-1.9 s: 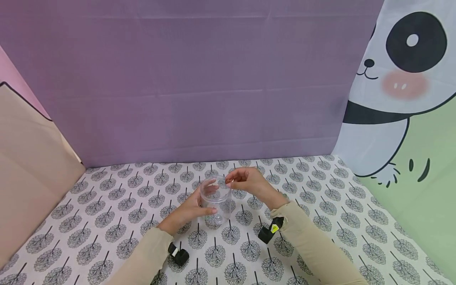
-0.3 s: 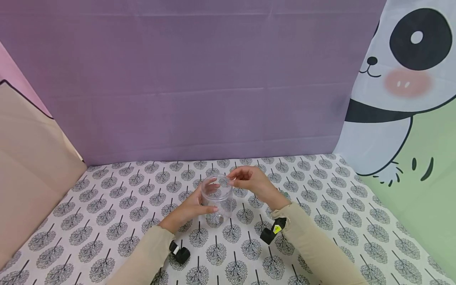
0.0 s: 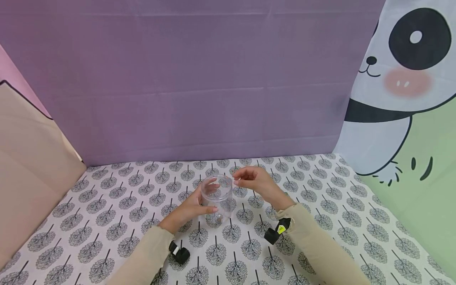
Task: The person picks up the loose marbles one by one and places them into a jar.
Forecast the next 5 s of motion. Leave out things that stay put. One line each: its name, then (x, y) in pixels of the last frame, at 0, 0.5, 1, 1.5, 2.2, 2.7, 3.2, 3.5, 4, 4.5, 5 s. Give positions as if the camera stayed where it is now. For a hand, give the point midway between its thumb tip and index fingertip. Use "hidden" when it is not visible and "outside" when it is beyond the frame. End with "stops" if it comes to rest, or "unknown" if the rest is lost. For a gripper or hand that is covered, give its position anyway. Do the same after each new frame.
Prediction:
right hand: (228, 180) (236, 182) (246, 184) (256, 185) (271, 185) (275, 186) (278, 188) (278, 189) (278, 191) stops

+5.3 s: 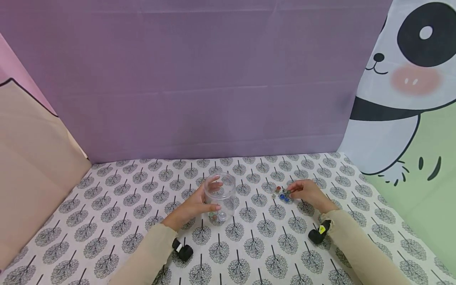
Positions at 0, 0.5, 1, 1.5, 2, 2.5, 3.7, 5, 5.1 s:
dark green marble: (289, 193) (289, 193) (289, 193) (289, 192) (289, 191) (286, 188) (276, 187) (265, 187) (264, 187)
right hand: (280, 192) (280, 192) (281, 191) (281, 191) (282, 190) (279, 188) (268, 188) (259, 188) (258, 188)

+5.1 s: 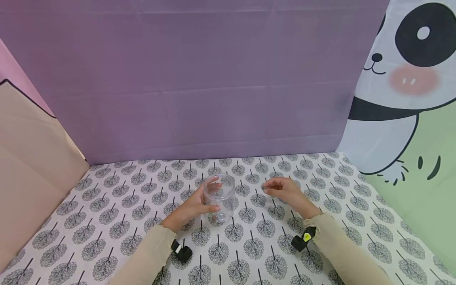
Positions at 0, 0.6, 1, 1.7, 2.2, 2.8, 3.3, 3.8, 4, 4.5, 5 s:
dark green marble: (264, 188) (258, 187) (254, 186) (248, 183) (242, 181) (237, 180) (233, 179) (232, 179) (232, 180) hidden hidden
right hand: (257, 188) (251, 188) (248, 187) (241, 184) (235, 181) (230, 180) stops

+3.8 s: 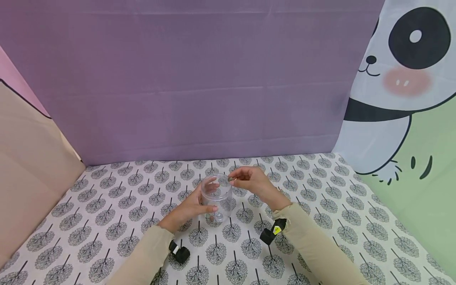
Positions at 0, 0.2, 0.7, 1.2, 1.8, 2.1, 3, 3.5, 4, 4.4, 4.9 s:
right hand: (224, 180) (224, 180) (224, 180) (225, 182) (234, 187) (238, 189) (249, 190) (254, 190) (260, 188) (265, 187) (272, 185)

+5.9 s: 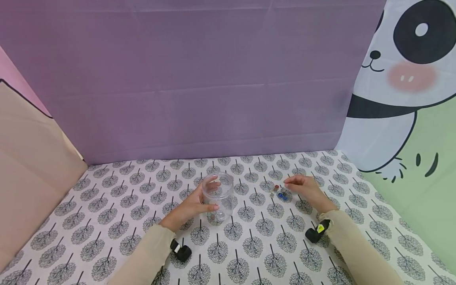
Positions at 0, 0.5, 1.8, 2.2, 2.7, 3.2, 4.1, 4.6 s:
small pale glass marble: (281, 189) (281, 189) (281, 189) (282, 188) (283, 186) (282, 184) (270, 183) (265, 183)
right hand: (277, 184) (276, 185) (274, 187) (274, 187) (275, 185) (275, 184) (262, 182) (258, 182)

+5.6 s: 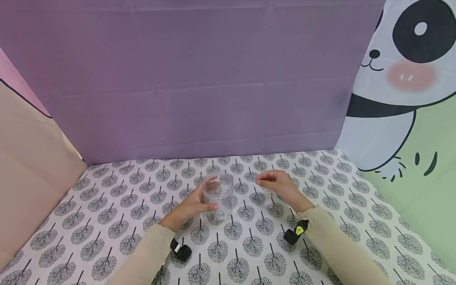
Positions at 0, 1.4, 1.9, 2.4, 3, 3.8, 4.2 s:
small pale glass marble: (257, 180) (247, 175) (242, 176) (236, 175) (232, 173) stops
right hand: (250, 180) (240, 176) (235, 175) (230, 174) (226, 174) (223, 175) (223, 176)

